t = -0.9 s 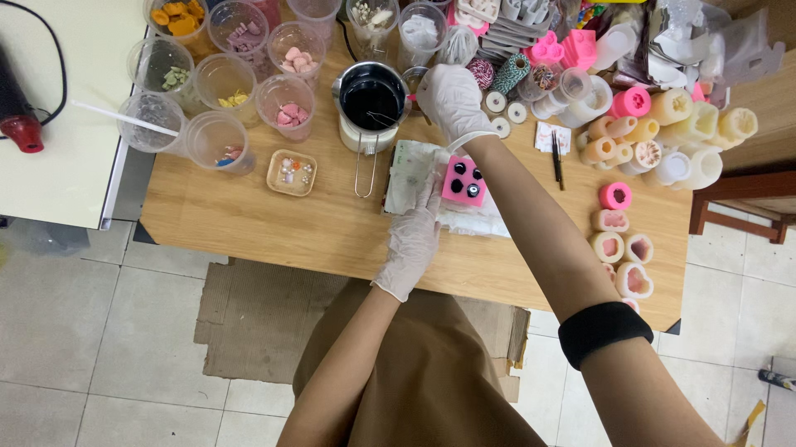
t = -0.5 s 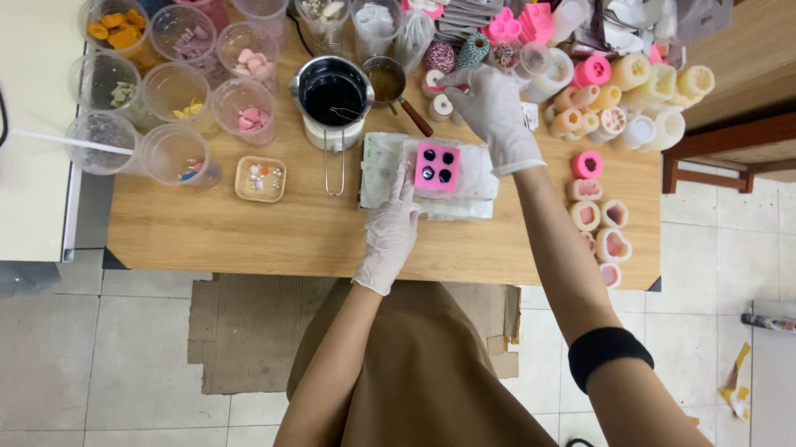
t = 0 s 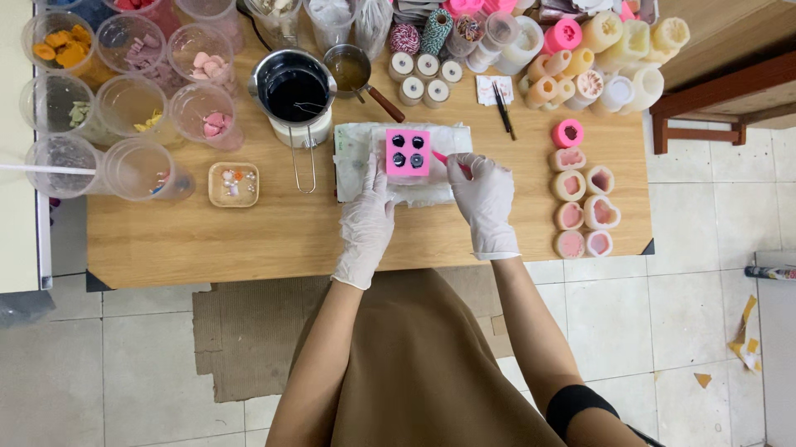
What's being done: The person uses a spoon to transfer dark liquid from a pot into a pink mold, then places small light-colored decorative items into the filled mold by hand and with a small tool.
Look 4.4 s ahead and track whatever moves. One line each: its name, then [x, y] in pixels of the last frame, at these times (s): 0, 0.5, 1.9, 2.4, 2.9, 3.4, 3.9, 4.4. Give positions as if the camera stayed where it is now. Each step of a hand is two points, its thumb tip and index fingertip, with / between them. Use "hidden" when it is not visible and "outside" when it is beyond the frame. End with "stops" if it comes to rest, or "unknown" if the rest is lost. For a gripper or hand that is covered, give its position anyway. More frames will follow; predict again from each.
small pink spoon: [448, 161] [438, 162] [418, 129] [328, 66] [326, 68] [321, 50] stops
right hand: [449, 159]/[455, 160] [443, 162]/[447, 165] [427, 134]/[432, 135] [334, 65]/[326, 53] [341, 61]/[343, 48] [329, 45]/[342, 32] [332, 43]/[337, 34] [333, 50]/[330, 38]

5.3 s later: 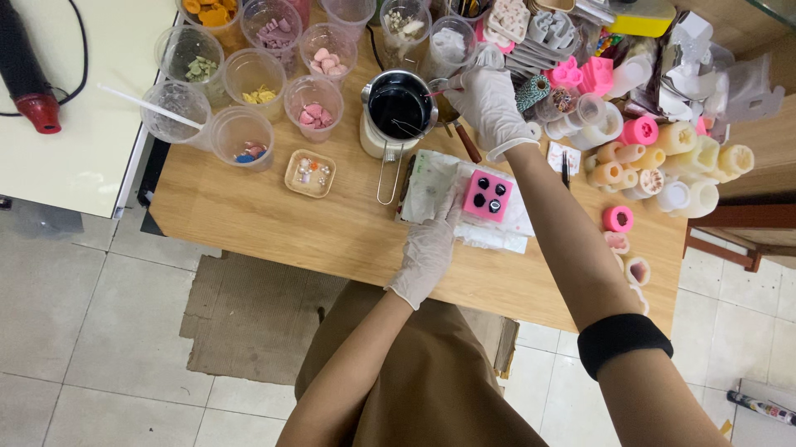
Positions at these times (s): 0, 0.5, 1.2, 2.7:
small pink spoon: [440, 91] [438, 103] [596, 137] [576, 183]
left hand: [439, 237]/[456, 192] [441, 237]/[452, 192] [451, 244]/[454, 199] [429, 283]/[421, 246]
right hand: [446, 95]/[451, 85] [446, 106]/[443, 94] [598, 148]/[597, 147] [485, 227]/[475, 190]

